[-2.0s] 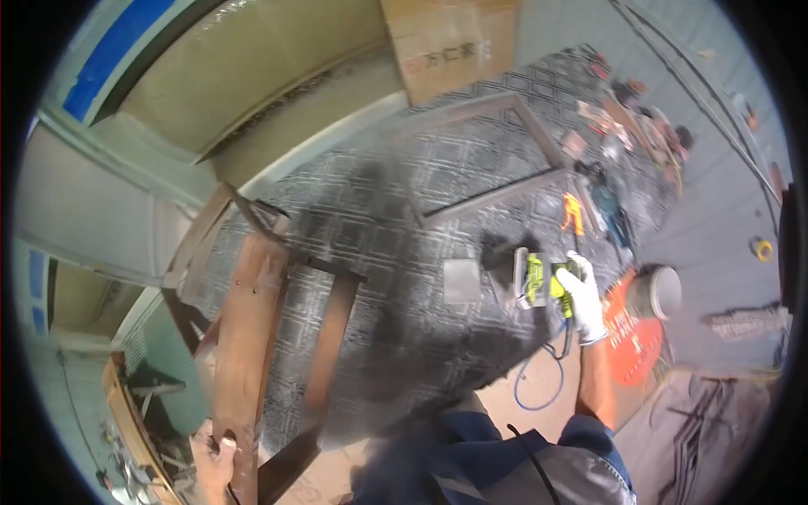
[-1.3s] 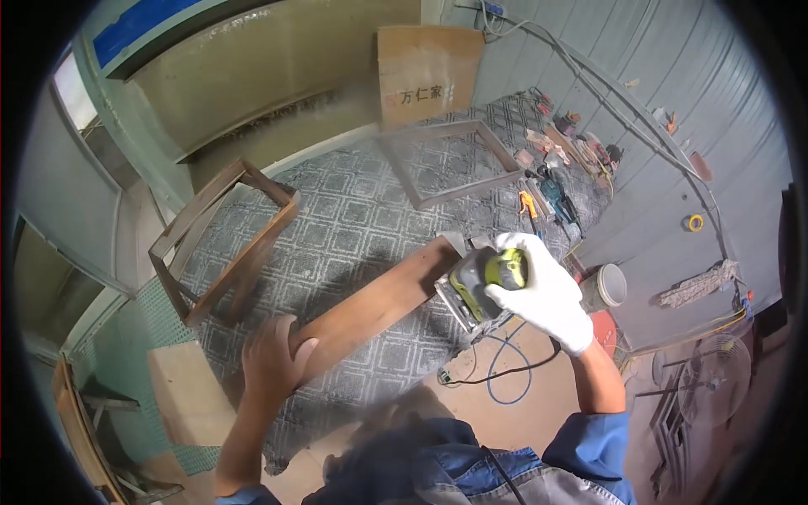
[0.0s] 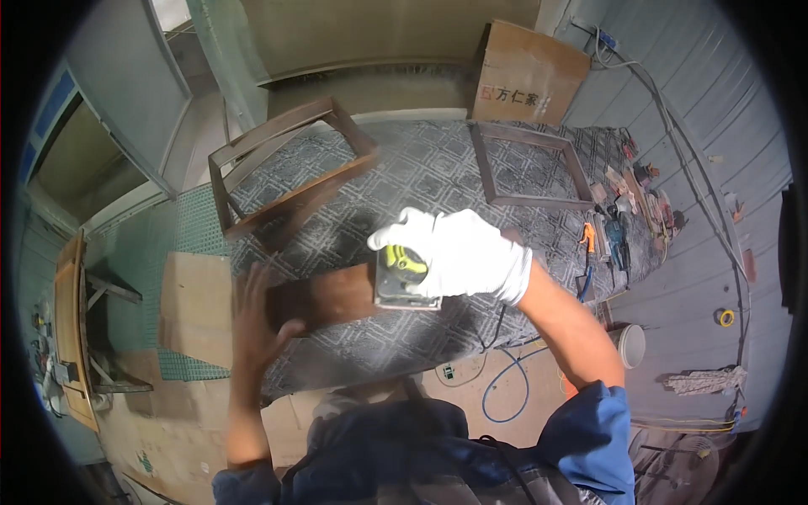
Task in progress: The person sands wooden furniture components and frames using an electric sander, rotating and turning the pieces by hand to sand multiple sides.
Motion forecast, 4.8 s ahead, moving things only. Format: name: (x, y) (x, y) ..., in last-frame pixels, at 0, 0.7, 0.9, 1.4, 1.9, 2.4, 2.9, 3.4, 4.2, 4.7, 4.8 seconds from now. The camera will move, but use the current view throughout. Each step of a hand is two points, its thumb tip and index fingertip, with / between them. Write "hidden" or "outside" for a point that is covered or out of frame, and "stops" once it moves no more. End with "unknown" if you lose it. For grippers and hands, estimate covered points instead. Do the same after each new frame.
green and black electric sander: (407, 274) (252, 319) (260, 316) (392, 301) (431, 258) (251, 291) (498, 251) (469, 239) (517, 271) (571, 307) (575, 306)
wooden frame with wide side panel: (360, 294) (438, 266) (449, 266) (360, 302) (364, 297) (401, 288) (383, 291) (374, 290) (385, 284) (374, 276) (366, 264)
left hand: (300, 318)/(271, 272) (313, 328)/(277, 288) (311, 328)/(281, 289) (293, 338)/(268, 290) (283, 334)/(261, 297) (311, 336)/(278, 299) (286, 332)/(263, 297) (272, 329)/(256, 302) (288, 331)/(261, 299) (273, 338)/(249, 247) (293, 319)/(269, 218)
right hand: (411, 282)/(382, 240) (268, 336)/(231, 299) (279, 332)/(237, 289) (406, 321)/(382, 278) (439, 270)/(445, 212) (251, 305)/(248, 266) (504, 242)/(507, 209) (476, 243)/(479, 200) (521, 271)/(529, 235) (572, 327)/(613, 271) (576, 328)/(617, 273)

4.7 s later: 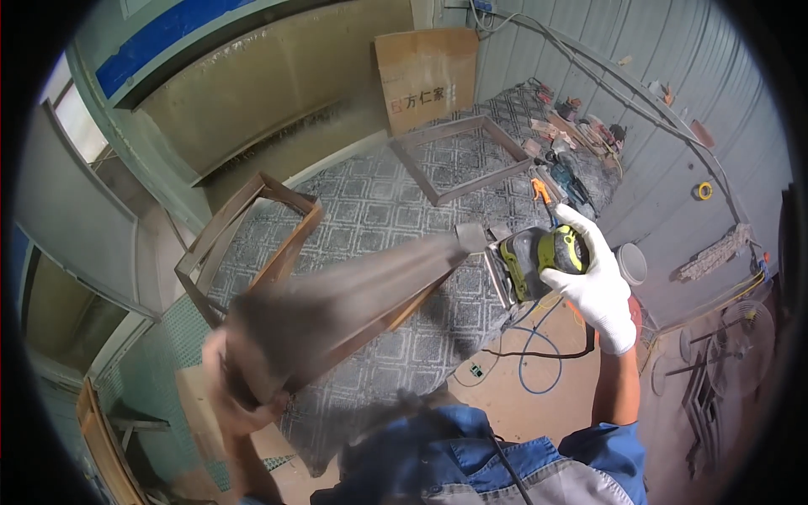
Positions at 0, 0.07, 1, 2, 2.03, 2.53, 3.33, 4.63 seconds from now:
green and black electric sander: (538, 261) (540, 259) (359, 224) (207, 327) (198, 335) (191, 343) (243, 277) (558, 231)
wooden frame with wide side panel: (353, 309) (340, 302) (324, 315) (339, 314) (334, 316) (354, 319) (306, 330) (394, 268)
left hand: (291, 394)/(241, 326) (299, 370)/(248, 295) (285, 376)/(245, 311) (275, 339)/(236, 322) (279, 341)/(242, 324) (277, 340)/(241, 320) (267, 347)/(234, 325) (381, 315)/(326, 263)
right hand: (547, 278)/(562, 213) (550, 278)/(565, 213) (367, 216)/(335, 167) (230, 333)/(165, 300) (220, 341)/(157, 308) (224, 352)/(157, 328) (248, 285)/(219, 227) (575, 237)/(576, 185)

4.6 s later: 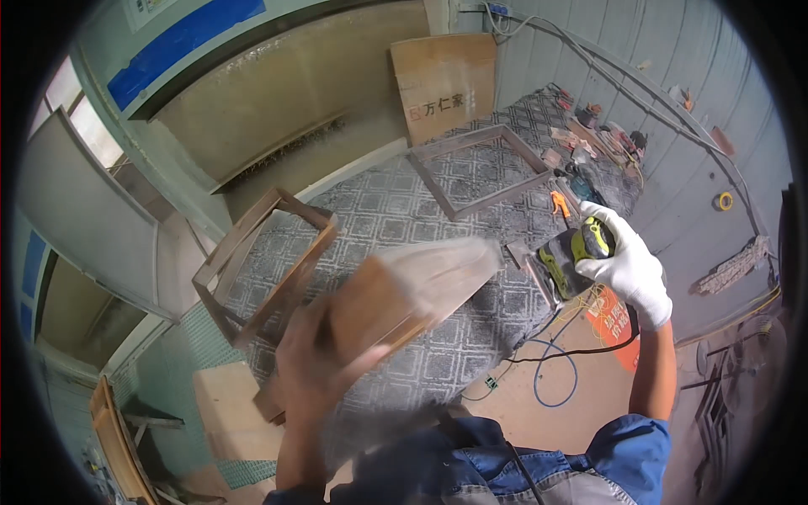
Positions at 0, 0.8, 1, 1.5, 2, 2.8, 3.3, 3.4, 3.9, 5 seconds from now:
green and black electric sander: (566, 259) (405, 305) (418, 301) (364, 326) (247, 375) (334, 358) (333, 333) (402, 301) (337, 313) (554, 317)
wooden frame with wide side panel: (391, 303) (368, 355) (377, 350) (351, 358) (389, 329) (348, 360) (351, 354) (368, 347) (365, 350) (331, 352)
left hand: (378, 350)/(325, 298) (295, 351)/(290, 339) (287, 358)/(284, 346) (286, 363)/(271, 345) (319, 399)/(283, 364) (315, 396)/(285, 367) (309, 398)/(279, 368) (304, 396)/(275, 367) (289, 398)/(262, 370) (435, 328)/(397, 261)
right hand: (583, 266)/(586, 209) (415, 313)/(382, 289) (430, 303)/(393, 282) (366, 334)/(341, 306) (254, 378)/(237, 346) (334, 358)/(335, 319) (338, 332)/(335, 300) (407, 304)/(408, 264) (354, 327)/(345, 300) (557, 332)/(575, 256)

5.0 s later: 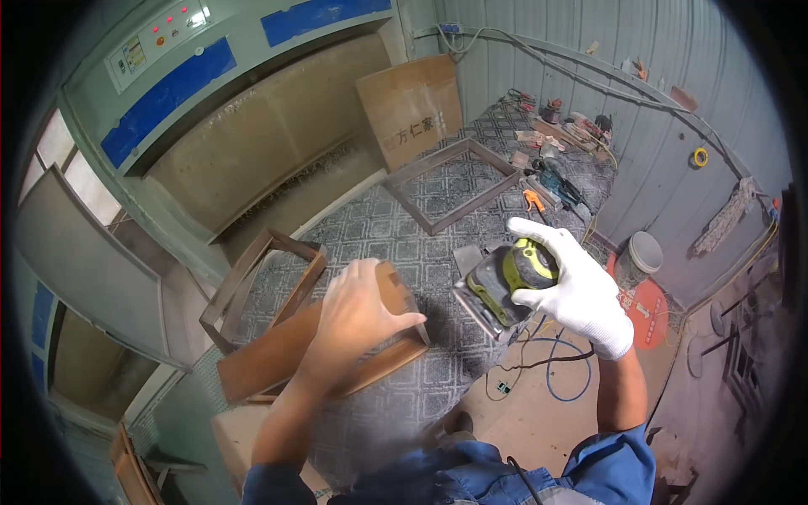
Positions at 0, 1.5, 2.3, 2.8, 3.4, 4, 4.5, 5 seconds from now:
green and black electric sander: (508, 284) (237, 342) (225, 361) (347, 282) (297, 302) (486, 328) (394, 353) hidden
wooden frame with wide side panel: (322, 347) (334, 361) (349, 362) (333, 344) (328, 353) (352, 332) (340, 335) (333, 334)
left hand: (411, 317)/(371, 264) (286, 377)/(243, 331) (304, 363)/(259, 338) (279, 371)/(252, 344) (284, 368)/(254, 347) (281, 399)/(268, 392) (302, 415)/(265, 370) (308, 410)/(271, 369)
right hand: (514, 298)/(514, 227) (245, 344)/(203, 299) (245, 364)/(201, 333) (376, 303)/(318, 247) (322, 320)/(271, 278) (492, 337)/(492, 305) (388, 360)/(392, 339) (363, 388)/(354, 377)

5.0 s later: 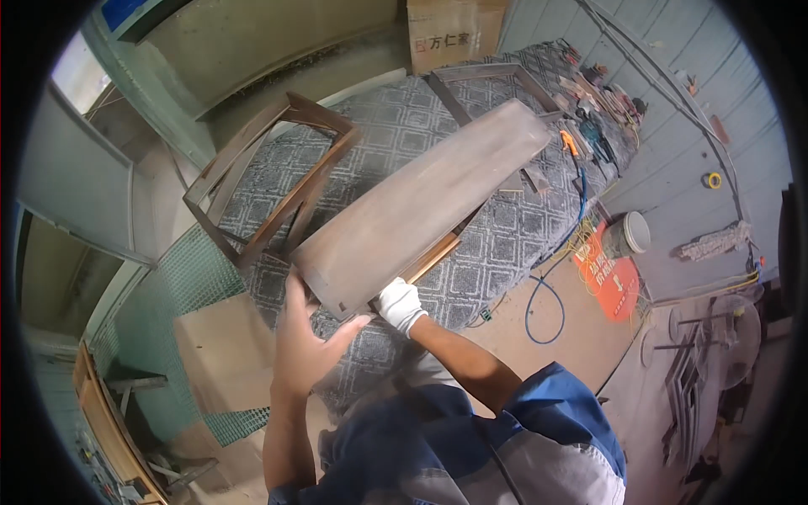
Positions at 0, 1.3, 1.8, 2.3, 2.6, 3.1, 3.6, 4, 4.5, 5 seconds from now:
green and black electric sander: hidden (411, 254) (413, 249) (422, 240) (419, 239) (429, 236) (416, 254) (445, 244) (411, 273) (375, 302)
wooden frame with wide side panel: (417, 215) (398, 222) (371, 239) (339, 252) (322, 272) (322, 271) (346, 257) (375, 244) (401, 236) (395, 227)
left hand: (364, 318)/(310, 259) (338, 327)/(298, 279) (300, 348)/(271, 328) (300, 356)/(269, 379) (264, 384)/(252, 403) (261, 387)/(252, 399) (286, 370)/(268, 376) (311, 367)/(281, 346) (341, 356)/(317, 335) (370, 330)/(363, 300)
right hand: (381, 290)/(370, 276) (418, 255)/(413, 244) (412, 250)/(408, 244) (420, 253)/(409, 235) (421, 248)/(409, 229) (426, 245)/(425, 235) (411, 271)/(408, 260) (445, 251)/(434, 238) (413, 280)/(401, 264) (379, 289)/(368, 276)

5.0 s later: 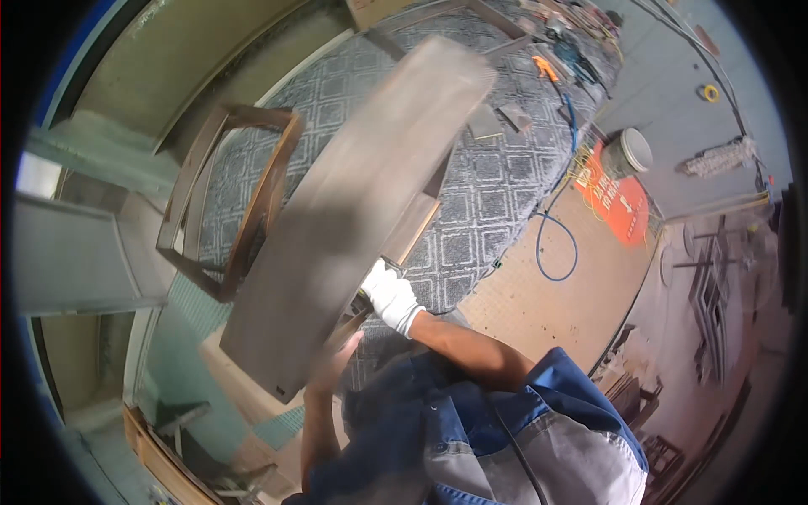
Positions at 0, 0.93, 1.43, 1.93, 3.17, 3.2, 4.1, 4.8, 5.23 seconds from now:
green and black electric sander: (366, 297) (350, 309) (343, 316) hidden hidden hidden hidden hidden (356, 282)
wooden frame with wide side panel: (360, 221) (391, 196) (345, 240) (347, 234) (354, 228) (356, 224) (358, 226) (369, 212) (366, 212)
left hand: (362, 337)/(345, 311) (391, 252)/(353, 200) (323, 284)/(289, 256) (325, 280)/(289, 261) (317, 287)/(288, 273) (315, 287)/(287, 273) (298, 282)/(283, 274) (294, 294)/(274, 283) (294, 297)/(279, 286)
right hand: (366, 283)/(353, 271) (394, 243)/(391, 229) (332, 297)/(333, 283) (338, 309)/(327, 296) (337, 269)/(338, 255) (344, 259)/(346, 247) (372, 230)/(375, 223) (390, 196)/(390, 192) (349, 296)/(334, 289)

